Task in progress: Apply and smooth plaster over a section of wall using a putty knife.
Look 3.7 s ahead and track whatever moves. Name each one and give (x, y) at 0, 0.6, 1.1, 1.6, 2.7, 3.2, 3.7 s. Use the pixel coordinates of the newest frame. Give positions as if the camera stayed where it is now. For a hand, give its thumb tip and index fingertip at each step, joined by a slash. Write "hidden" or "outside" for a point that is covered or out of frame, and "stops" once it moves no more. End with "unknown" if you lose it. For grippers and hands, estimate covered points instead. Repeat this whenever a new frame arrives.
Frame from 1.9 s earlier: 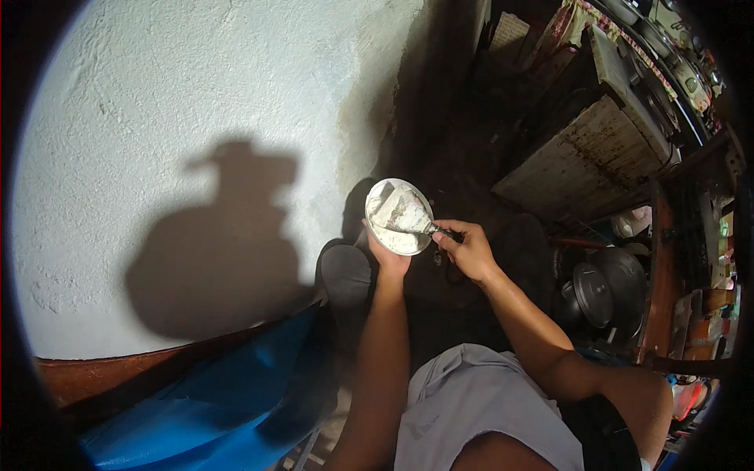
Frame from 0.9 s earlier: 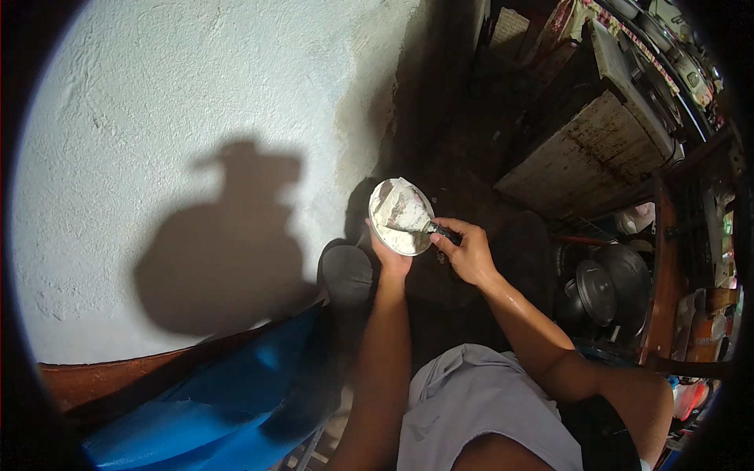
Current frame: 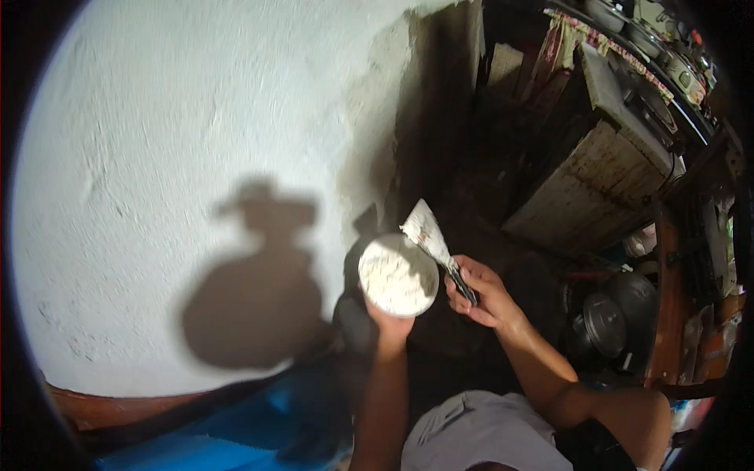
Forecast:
putty knife with black handle: (436, 245) (437, 92) (411, 51) (421, 42) (424, 61) (408, 53) (410, 51)
right hand: (464, 267)/(448, 263) (454, 121)/(456, 102) (420, 76)/(424, 60) (430, 70)/(434, 55) (437, 84)/(439, 61) (420, 83)/(423, 62) (416, 80)/(422, 63)

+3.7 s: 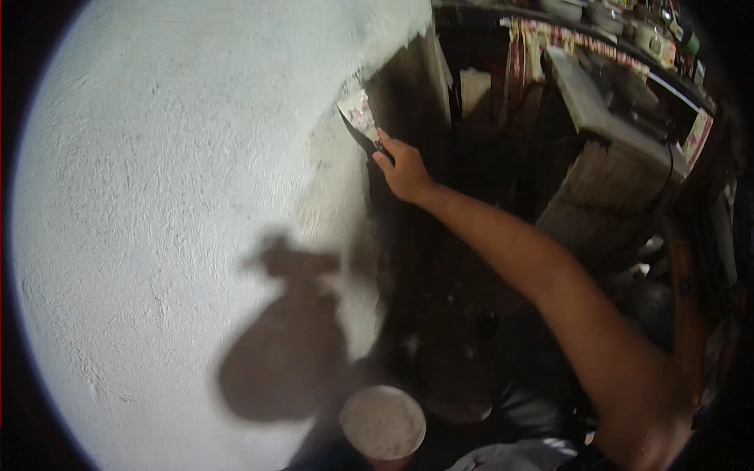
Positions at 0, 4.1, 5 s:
white bowl of plaster: hidden (380, 417) (400, 364)
putty knife with black handle: (364, 120) (434, 277) (475, 308)
right hand: (377, 153)/(381, 130) (453, 298)/(453, 285) (499, 315)/(495, 304)

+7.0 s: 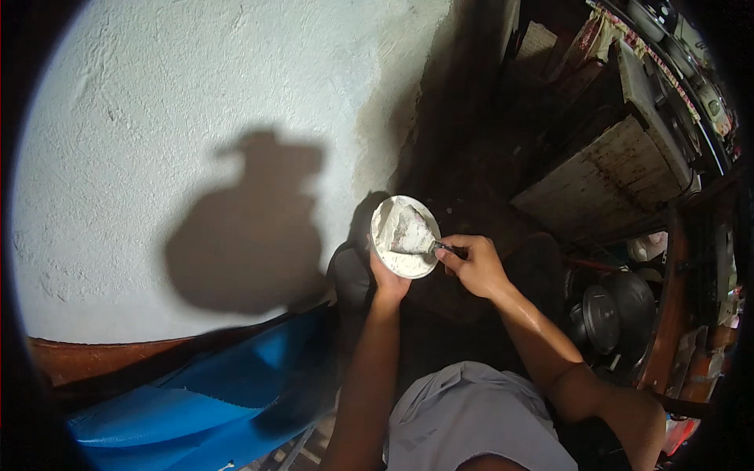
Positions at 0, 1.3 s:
putty knife with black handle: (421, 237) outside
right hand: (439, 252)/(439, 250) (488, 18)/(476, 21)

